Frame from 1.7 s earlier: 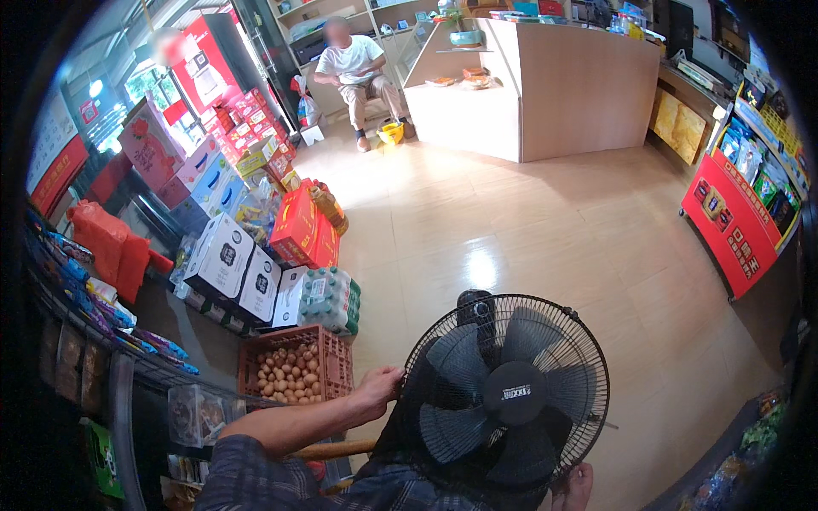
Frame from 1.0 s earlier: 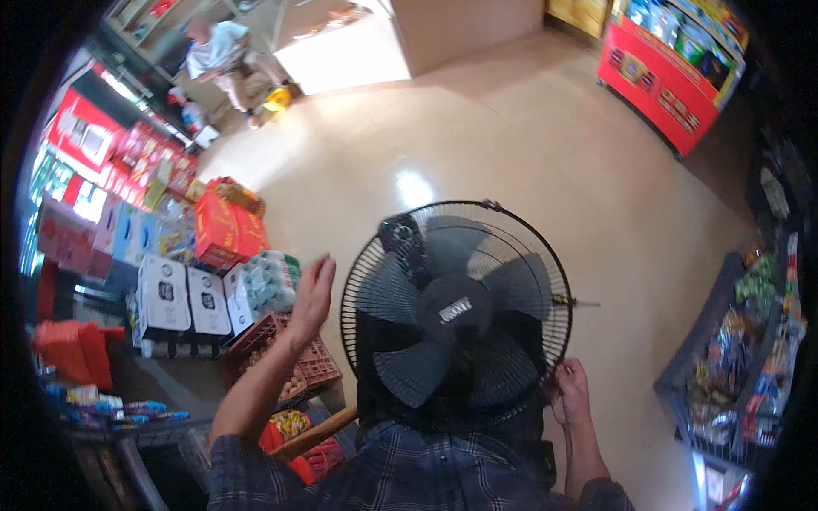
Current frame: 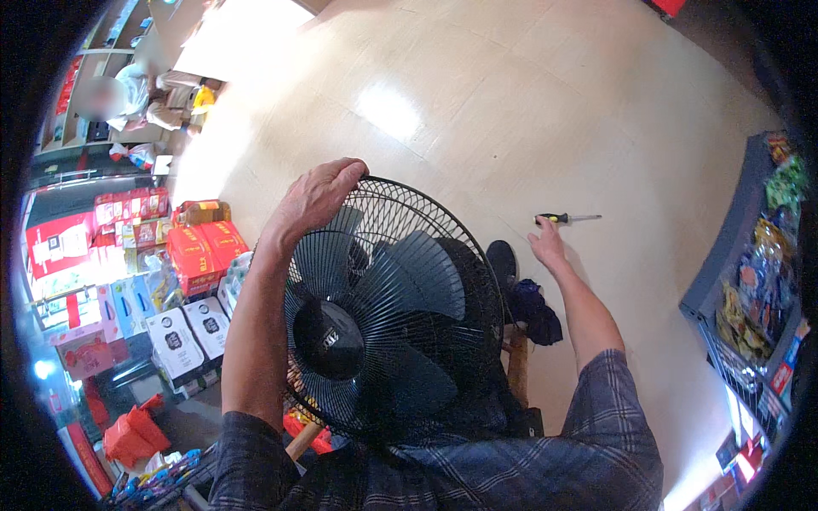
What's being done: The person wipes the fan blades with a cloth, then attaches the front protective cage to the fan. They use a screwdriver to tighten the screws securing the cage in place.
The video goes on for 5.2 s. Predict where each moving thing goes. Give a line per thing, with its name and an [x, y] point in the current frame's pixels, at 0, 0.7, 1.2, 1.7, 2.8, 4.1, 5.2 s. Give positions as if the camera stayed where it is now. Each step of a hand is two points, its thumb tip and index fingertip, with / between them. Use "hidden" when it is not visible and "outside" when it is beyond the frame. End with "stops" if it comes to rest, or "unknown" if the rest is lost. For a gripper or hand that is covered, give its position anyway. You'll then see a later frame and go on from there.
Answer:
black and yellow screwdriver: [564, 218] [568, 232] [558, 222] [489, 166] [450, 162] [476, 138] [477, 121]
left hand: [356, 167]/[358, 173] [340, 176]/[354, 178] [342, 180]/[352, 176] [349, 174]/[365, 169] [359, 164]/[370, 165] [269, 245]/[286, 248] [281, 307]/[291, 297]
right hand: [530, 236]/[541, 217] [555, 245]/[553, 232] [556, 224]/[568, 210] [538, 164]/[541, 155] [493, 152]/[500, 158] [516, 130]/[517, 125] [505, 104]/[515, 124]

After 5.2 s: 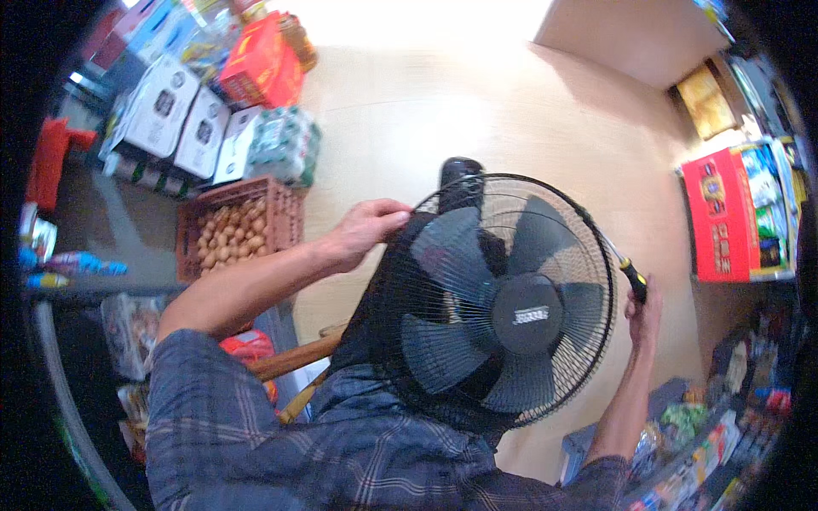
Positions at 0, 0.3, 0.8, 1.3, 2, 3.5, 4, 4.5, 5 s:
left hand: [408, 217]/[416, 218] [493, 162]/[483, 166] [582, 209]/[571, 218] [578, 210]/[571, 218] [578, 209]/[573, 218] [578, 209]/[577, 219] [575, 211]/[573, 219] stops
right hand: [652, 278]/[641, 286] [655, 274]/[649, 271] [659, 273]/[646, 268] [643, 271]/[635, 268] [645, 263]/[643, 259] [664, 264]/[654, 258] [646, 262]/[642, 264] [645, 259]/[638, 267] [628, 278]/[635, 265]

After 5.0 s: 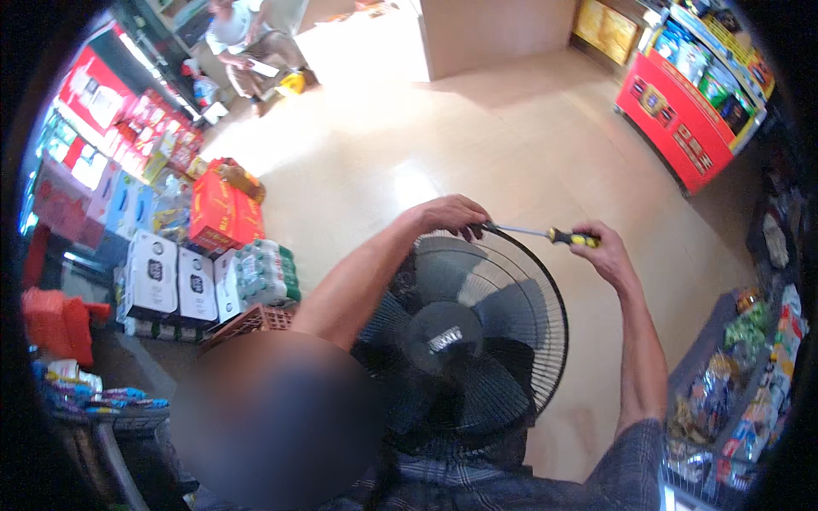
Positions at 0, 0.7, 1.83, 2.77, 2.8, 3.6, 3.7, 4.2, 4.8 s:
black electric fan with wire cage: [451, 339] [455, 335] [454, 330] [455, 336] [455, 337] [428, 346] [433, 348] [443, 355] [450, 354]
black and yellow screwdriver: [551, 234] [551, 252] [579, 280] [583, 304] [582, 305] [531, 403] [530, 409] [532, 408] [554, 379]
left hand: [486, 218]/[490, 228] [498, 223]/[492, 232] [412, 233]/[401, 244] [344, 291]/[350, 310] [342, 292]/[347, 311] [367, 226]/[355, 250] [376, 228]/[365, 247] [508, 248]/[499, 239] [549, 306]/[544, 303]
right hand: [577, 251]/[579, 234] [566, 267]/[565, 260] [574, 302]/[569, 307] [577, 315]/[569, 324] [576, 316]/[568, 325] [517, 415]/[508, 418] [514, 422]/[504, 425] [519, 426]/[515, 425] [551, 399]/[562, 381]

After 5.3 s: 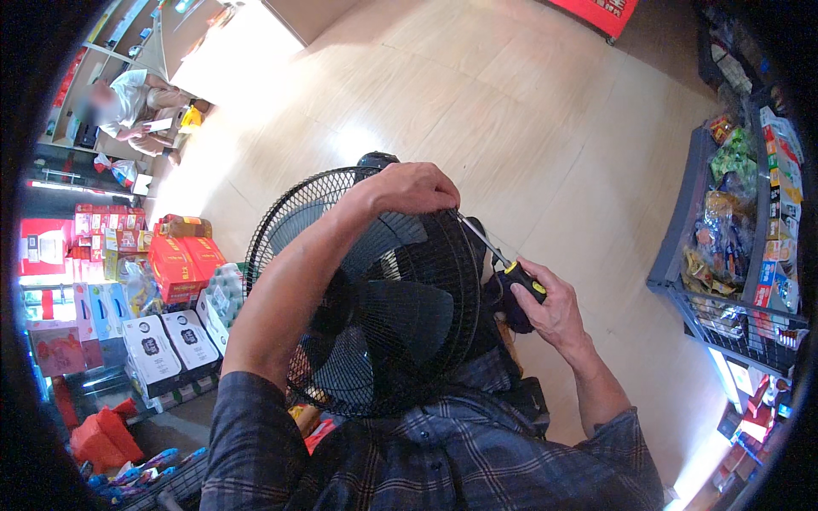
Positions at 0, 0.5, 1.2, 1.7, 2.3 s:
black and yellow screwdriver: [507, 264] [515, 262] [518, 264] [522, 255] [523, 255]
right hand: [518, 289]/[523, 264] [527, 275]/[518, 264] [531, 288]/[534, 268] [545, 262]/[535, 262] [546, 268]/[543, 266]

